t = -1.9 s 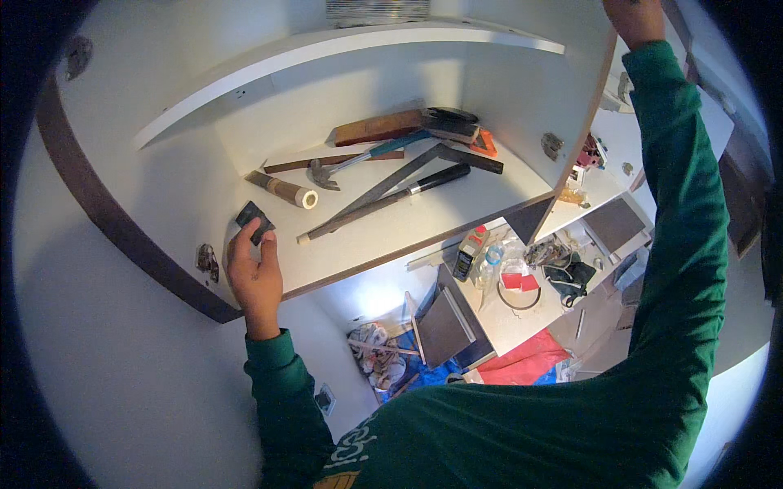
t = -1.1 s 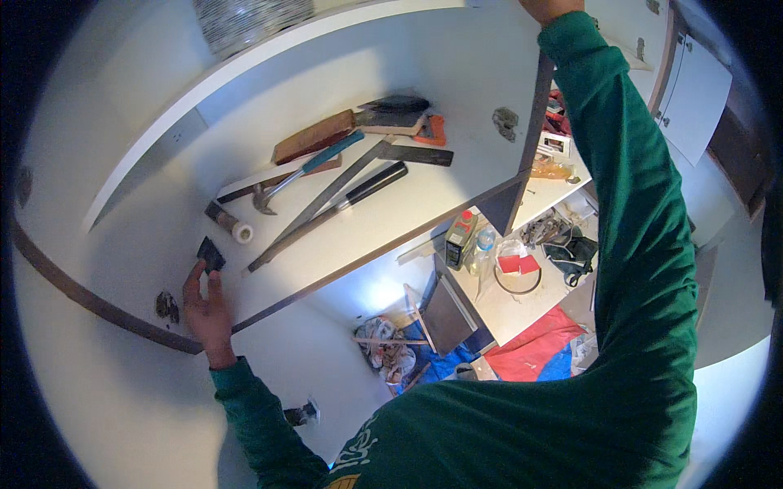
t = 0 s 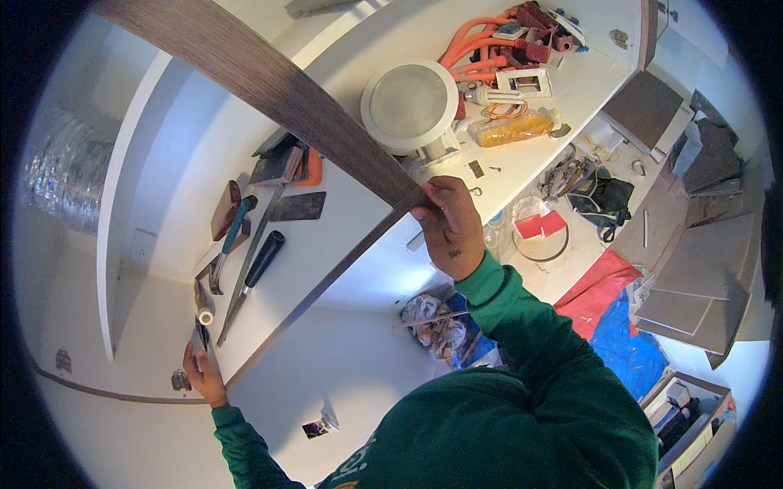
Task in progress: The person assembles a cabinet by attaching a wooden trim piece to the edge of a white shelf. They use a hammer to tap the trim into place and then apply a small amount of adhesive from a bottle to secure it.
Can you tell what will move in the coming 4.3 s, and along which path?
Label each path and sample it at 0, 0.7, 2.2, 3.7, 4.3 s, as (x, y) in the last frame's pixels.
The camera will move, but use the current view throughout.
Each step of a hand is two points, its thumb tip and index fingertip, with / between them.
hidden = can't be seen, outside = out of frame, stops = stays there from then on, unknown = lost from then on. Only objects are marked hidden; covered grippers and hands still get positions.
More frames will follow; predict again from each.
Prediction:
right hand: (415, 212)/(426, 190) (421, 205)/(434, 187) (428, 200)/(435, 190) (411, 204)/(403, 221) (407, 250)/(389, 203)

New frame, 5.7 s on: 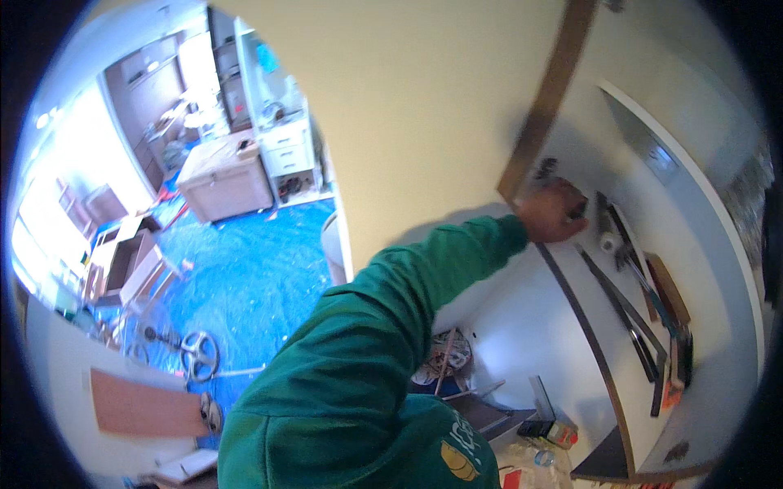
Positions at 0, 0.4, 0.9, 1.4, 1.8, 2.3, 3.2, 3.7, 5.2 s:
left hand: (582, 226)/(581, 204) (582, 222)/(575, 206) (576, 225)/(577, 211) (573, 214)/(580, 202) (581, 220)/(586, 211) (492, 456)/(484, 456) outside outside (370, 358)/(366, 355)
right hand: (458, 441)/(462, 442) (462, 434)/(466, 435) (464, 459)/(467, 460) (458, 480)/(459, 482) (446, 486)/outside (435, 488)/outside (417, 487)/outside (417, 488)/(420, 486) (422, 482)/(418, 485)

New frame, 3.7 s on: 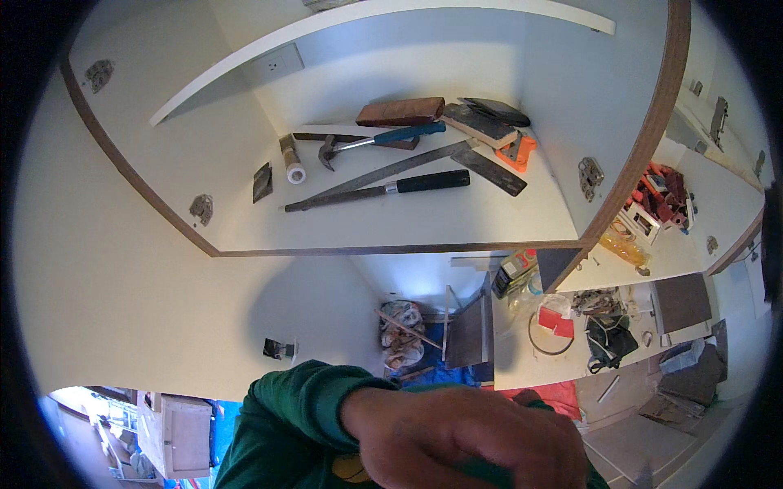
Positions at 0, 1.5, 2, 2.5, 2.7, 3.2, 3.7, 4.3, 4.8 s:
left hand: outside (352, 407)/(349, 408) (364, 401)/(365, 402) (360, 405)/(361, 407) (361, 401)/(361, 404) (361, 401)/(360, 404) (365, 404)/(364, 403) (377, 382)/(372, 389) (335, 256)/(332, 252)
right hand: (513, 409)/(513, 405) (507, 404)/(510, 407) (512, 405)/(515, 411) (512, 405)/(516, 409) (509, 404)/(513, 409) (509, 405)/(515, 408) (513, 405)/(518, 408) (513, 403)/(519, 401) (499, 387)/(501, 389)

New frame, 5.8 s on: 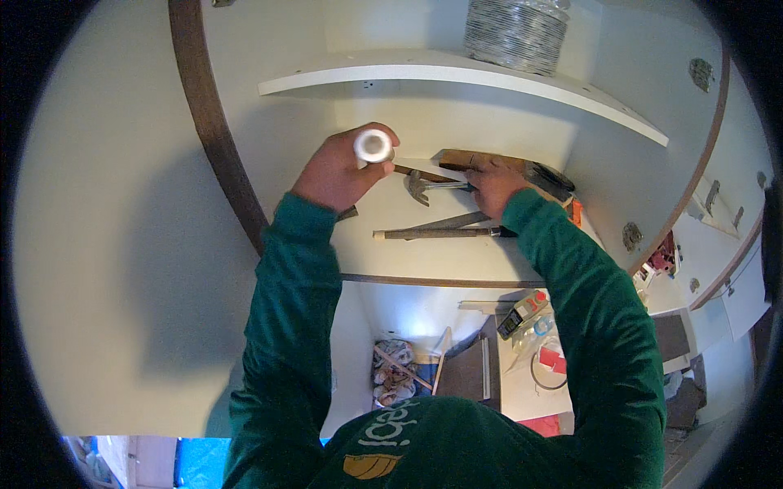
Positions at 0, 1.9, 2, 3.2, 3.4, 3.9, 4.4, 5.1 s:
wooden-handled chisel with white cap: (374, 147) (613, 380) (614, 377) (607, 352) stops
claw hammer with blue handle: (467, 186) (637, 427) (637, 428) (631, 411) (629, 409) stops
left hand: (390, 166)/(396, 147) (605, 393)/(615, 388) (607, 391)/(618, 385) (601, 357)/(610, 350) (598, 352)/(611, 348) stops
right hand: (479, 192)/(475, 182) (617, 436)/(616, 404) (616, 436)/(615, 405) (607, 415)/(608, 389) stops

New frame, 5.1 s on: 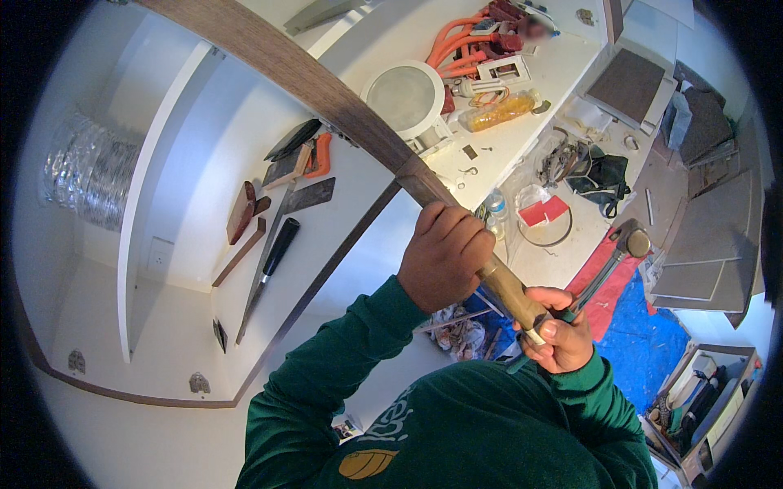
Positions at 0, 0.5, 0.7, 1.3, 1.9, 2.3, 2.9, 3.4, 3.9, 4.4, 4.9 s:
wooden-handled chisel with white cap: (478, 254) (481, 254) (481, 253) (480, 251) (481, 251) (482, 250) (482, 249) (483, 250) (487, 253) (501, 251) (517, 235)
claw hammer with blue handle: (586, 293) (589, 290) (589, 291) (591, 287) (592, 286) (593, 284) (594, 284) (594, 283) (598, 285) (598, 292) (609, 286)
left hand: (475, 259)/(486, 245) (478, 261)/(488, 245) (479, 261)/(488, 246) (479, 260)/(490, 239) (478, 261)/(489, 238) (479, 261)/(490, 238) (481, 260)/(491, 237) (481, 259)/(490, 238) (484, 262)/(495, 237) (491, 258)/(495, 237) (504, 242)/(503, 229)
right hand: (548, 329)/(528, 289) (553, 328)/(532, 287) (552, 327)/(532, 287) (555, 323)/(533, 284) (557, 322)/(534, 283) (558, 320)/(535, 282) (559, 321)/(536, 282) (558, 320)/(534, 283) (566, 319)/(545, 280) (574, 317)/(555, 279) (602, 293)/(572, 271)

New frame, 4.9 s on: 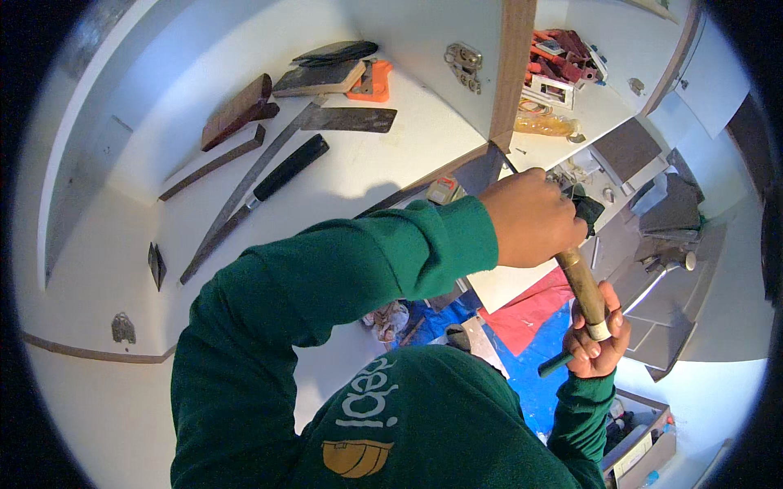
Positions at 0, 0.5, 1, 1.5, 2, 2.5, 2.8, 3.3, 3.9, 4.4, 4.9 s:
wooden-handled chisel with white cap: (562, 243) (572, 242) (586, 226) (591, 221) (590, 218) (590, 214) (589, 215) (573, 225) (556, 242) stops
claw hammer with blue handle: (625, 309) (638, 309) (609, 348) (551, 362) (544, 370) (534, 368) (533, 368) (523, 362) (515, 367) stops
left hand: (549, 246)/(552, 233) (557, 244)/(563, 228) (571, 242)/(577, 219) (578, 237)/(585, 213) (580, 231)/(583, 212) (578, 234)/(584, 210) (579, 234)/(583, 211) (559, 239)/(572, 211) (546, 248)/(558, 226) (553, 243)/(558, 230) (551, 244)/(552, 236)
right hand: (620, 313)/(596, 289) (642, 306)/(621, 276) (637, 330)/(608, 306) (558, 352)/(539, 352) (551, 359)/(533, 361) (542, 355)/(524, 360) (539, 355)/(522, 360) (526, 353)/(509, 357) (518, 354)/(505, 363) (514, 357)/(507, 368) (514, 363)/(508, 374)

